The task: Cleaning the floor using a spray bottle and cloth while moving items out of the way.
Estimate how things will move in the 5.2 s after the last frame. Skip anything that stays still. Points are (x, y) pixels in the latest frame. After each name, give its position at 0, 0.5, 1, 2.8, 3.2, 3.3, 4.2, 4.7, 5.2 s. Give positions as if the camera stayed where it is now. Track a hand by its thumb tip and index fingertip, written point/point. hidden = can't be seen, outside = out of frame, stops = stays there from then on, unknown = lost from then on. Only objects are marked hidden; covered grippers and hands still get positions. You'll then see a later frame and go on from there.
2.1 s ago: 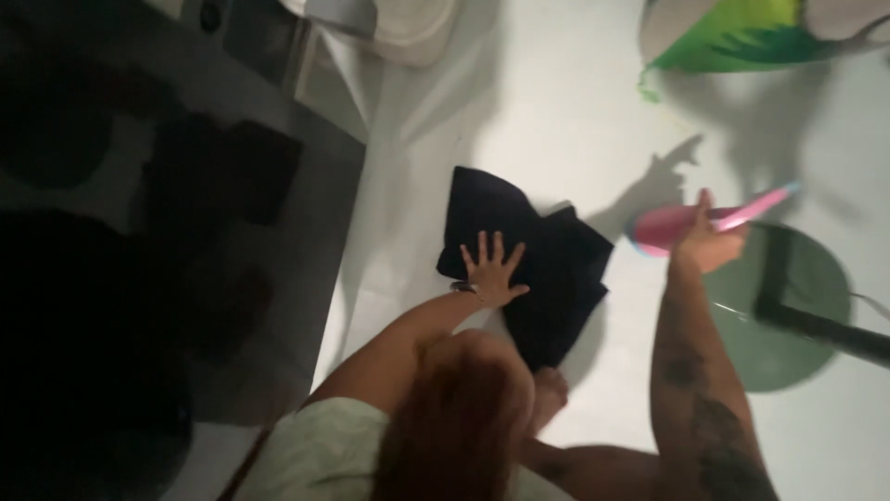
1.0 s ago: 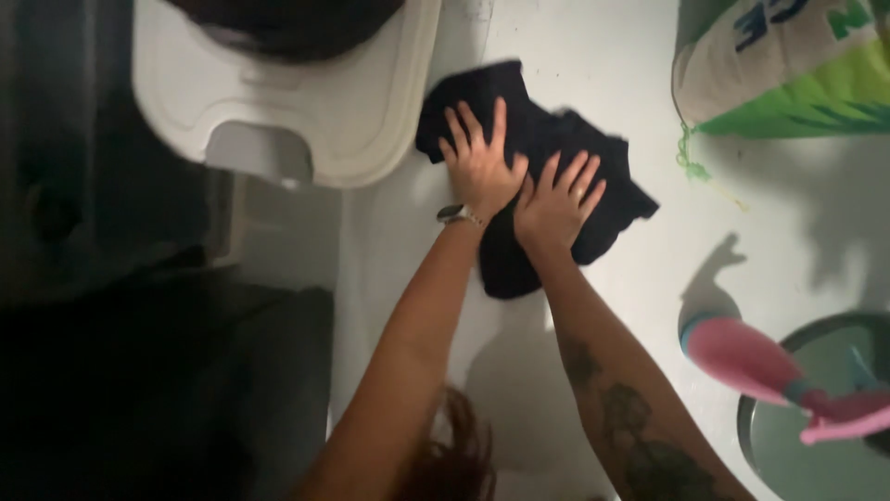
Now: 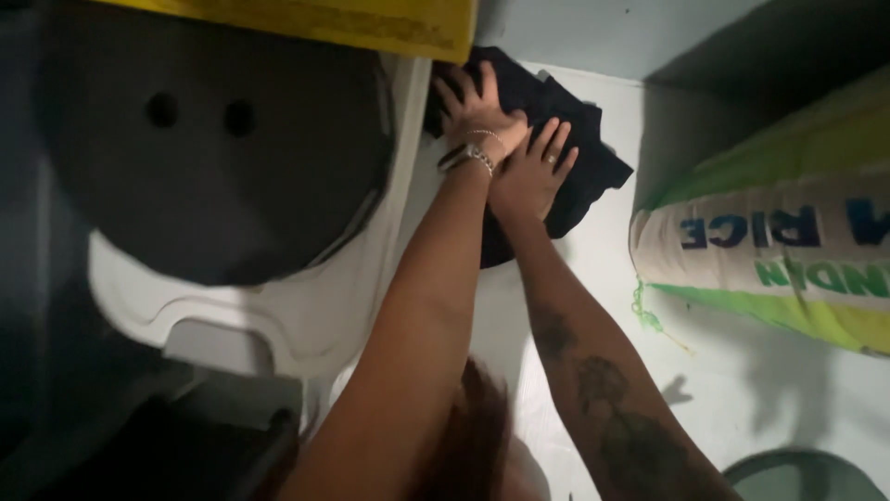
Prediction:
black cloth: (542, 139) (503, 317) (510, 317) (537, 379) (532, 383) (538, 390) (588, 454) stops
yellow Nido box: (320, 21) (320, 21) hidden hidden (330, 18) (364, 38) (494, 160) outside hidden
left hand: (514, 121)/(479, 58) (493, 325)/(477, 262) (378, 308)/(379, 290) unknown
right hand: (498, 155)/(534, 124) (460, 362)/(497, 317) (475, 362)/(516, 314) (510, 387)/(609, 348) (509, 393)/(609, 350) (512, 398)/(613, 359) unknown

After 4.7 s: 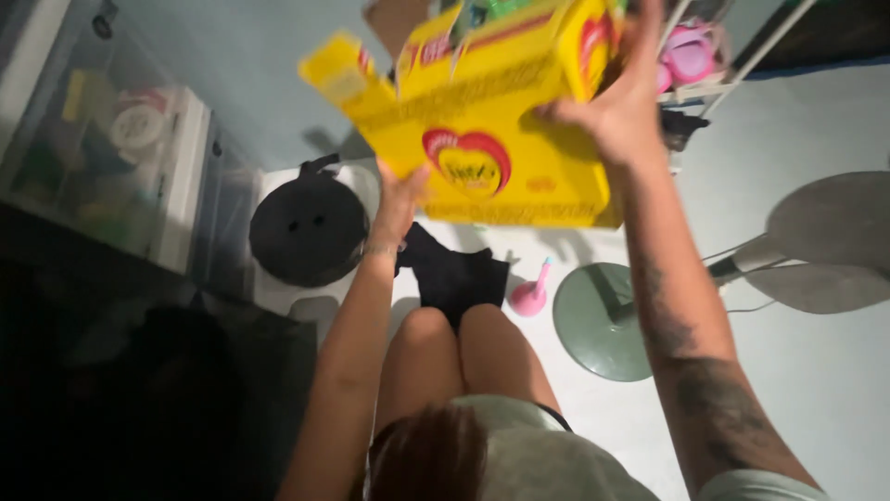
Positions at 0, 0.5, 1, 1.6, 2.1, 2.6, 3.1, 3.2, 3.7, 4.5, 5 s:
black cloth: (452, 274) (452, 274) (452, 274) (452, 274) (452, 274) (452, 274) (452, 274) (452, 274) (452, 274) (452, 241) (474, 255)
yellow Nido box: (487, 125) outside outside outside hidden hidden hidden hidden hidden hidden hidden
white lidded container with grey latches: (313, 250) (313, 250) (313, 250) (313, 250) (313, 250) (298, 250) (324, 259) (358, 268) (416, 296) (451, 328) (451, 328)
left hand: (419, 164)/(396, 133) outside (524, 1)/outside (518, 35)/outside (373, 255)/(350, 233) (313, 305)/(292, 328) (348, 323)/(334, 321) (369, 336)/(370, 342) (359, 274)/(335, 280) (331, 288)/(329, 286) (375, 300)/(336, 277)

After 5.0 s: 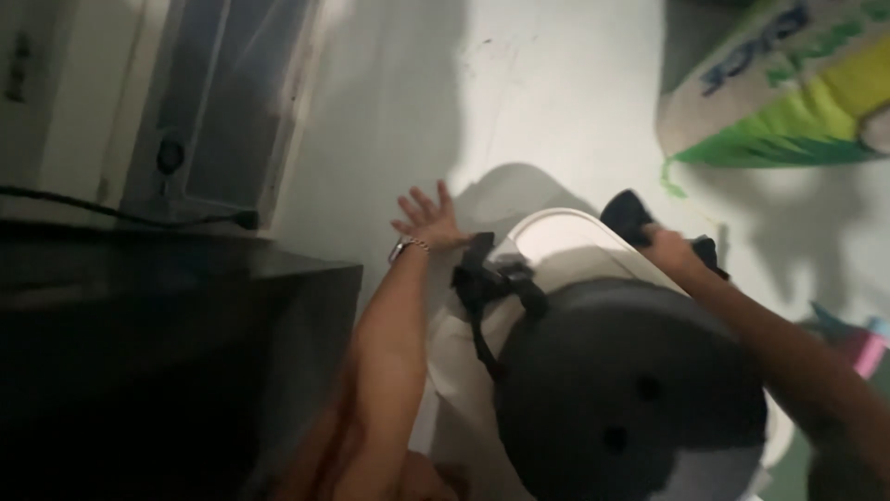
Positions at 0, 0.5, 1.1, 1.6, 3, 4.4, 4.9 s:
black cloth: (640, 225) (538, 58) (481, 33) (508, 113) (512, 80) (572, 78) (546, 111)
left hand: (480, 242)/(436, 186) (486, 256)/(440, 195) (488, 256)/(440, 195) (489, 258)/(442, 201) (488, 245)/(442, 192) (566, 123)/(567, 79) (539, 173)/(538, 122)
right hand: (635, 250)/(639, 227) (543, 81)/(551, 55) (484, 48)/(492, 30) (531, 148)/(542, 147) (542, 139)/(560, 87) (570, 213)/(597, 132) (569, 221)/(597, 154)

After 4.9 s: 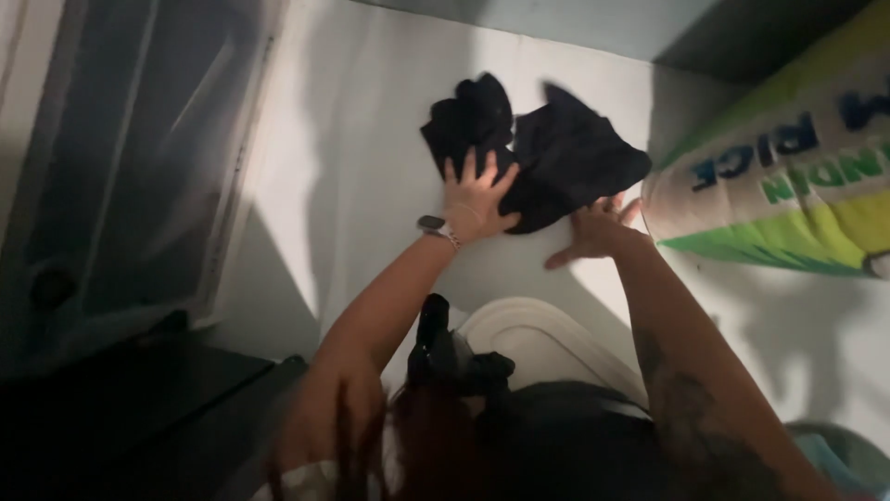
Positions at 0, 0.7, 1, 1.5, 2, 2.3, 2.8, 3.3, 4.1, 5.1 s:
black cloth: (528, 156) (417, 154) (436, 172) (414, 315) (420, 448) (425, 290) (482, 169) (519, 260) (790, 325) (613, 251)
white lidded container with grey latches: (535, 369) (535, 369) (535, 369) (557, 266) (537, 381) (527, 201) (544, 83) (538, 79) stops
round black box with ribbon: (570, 445) (570, 445) (570, 445) (570, 445) (570, 445) (570, 445) (570, 445) (570, 445) (570, 445) (551, 47)
left hand: (520, 220)/(521, 163) (443, 207)/(409, 158) (416, 202)/(416, 172) (434, 279)/(442, 250) (421, 400)/(423, 350) (433, 224)/(399, 220) (492, 101)/(464, 122) (549, 308)/(525, 259) (709, 313)/(657, 194) (504, 75)/(457, 110)
right hand: (553, 276)/(586, 198) (647, 189)/(680, 101) (604, 284)/(622, 187) (606, 456)/(707, 352) outside/(672, 429) (597, 342)/(636, 253) (651, 166)/(700, 124) (578, 382)/(593, 331) outside (667, 229)/(678, 231)

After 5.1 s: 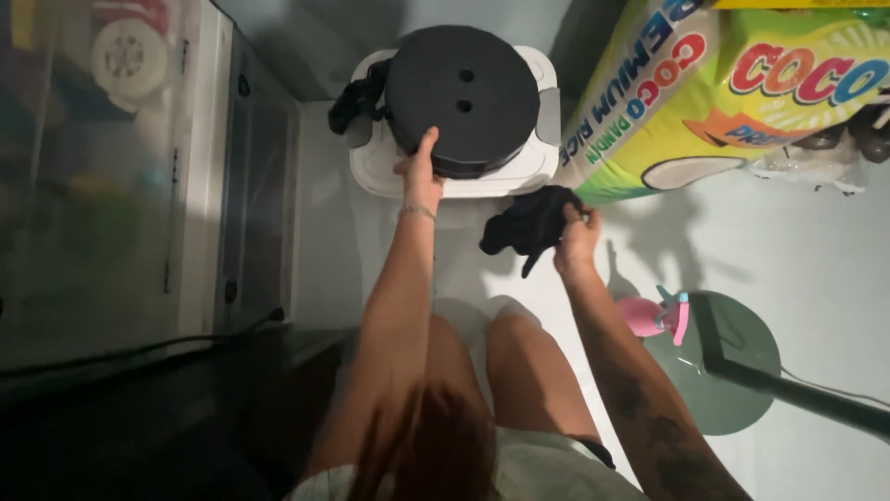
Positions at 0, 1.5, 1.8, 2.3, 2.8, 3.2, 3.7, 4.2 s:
black cloth: (533, 225) (478, 166) (422, 134) (530, 112) (557, 163) (546, 155) (567, 259) (557, 262)
white lidded container with grey latches: (455, 128) (457, 123) (460, 130) (459, 134) (464, 135) (462, 137) (430, 145) (430, 145)
round black box with ribbon: (462, 100) (474, 281) (474, 281) (474, 281) (474, 281) (474, 281) (476, 274) (458, 296)
left hand: (430, 132)/(408, 158) (361, 190)/(362, 189) (372, 186)/(360, 192) (375, 185)/(362, 192) (380, 183)/(363, 191) (379, 185)/(361, 195) (437, 264)/(403, 263) (430, 307)/(391, 283)
right hand: (565, 203)/(574, 202) (427, 202)/(409, 184) (366, 140)/(352, 114) (493, 95)/(497, 62) (515, 142)/(514, 118) (516, 140)/(520, 117) (586, 276)/(591, 268) (570, 287)/(571, 282)

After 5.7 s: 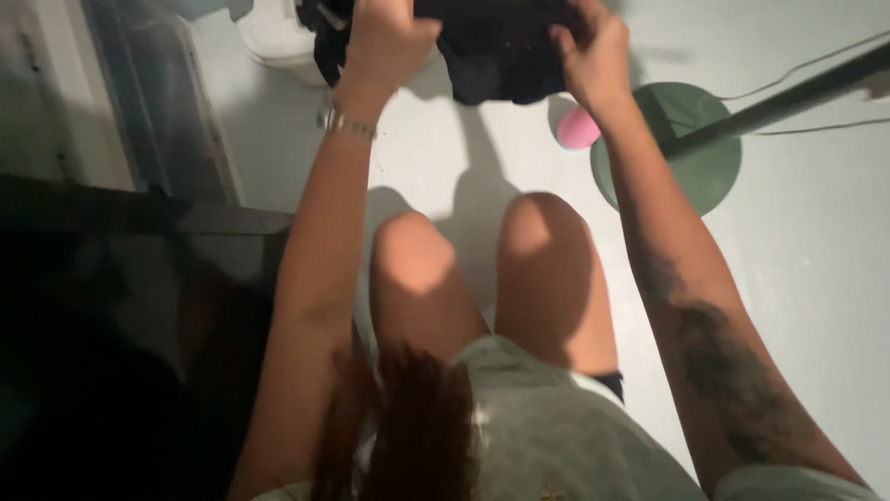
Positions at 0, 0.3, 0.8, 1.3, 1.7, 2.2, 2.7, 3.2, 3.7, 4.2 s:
black cloth: (501, 49) (551, 337) stops
pink spray bottle: (578, 127) (578, 127) (565, 113) (757, 154) outside hidden hidden outside outside outside
standing fan with green base: (667, 153) (667, 153) (667, 153) (667, 153) (667, 153) (659, 154) (644, 167) (545, 132) (442, 132) (411, 141)
right hand: (557, 42)/(562, 18) (556, 216)/(546, 186) (556, 109)/(572, 94) (672, 120)/(759, 61) outside outside outside outside (876, 352)/(855, 346) (771, 407)/(769, 395)

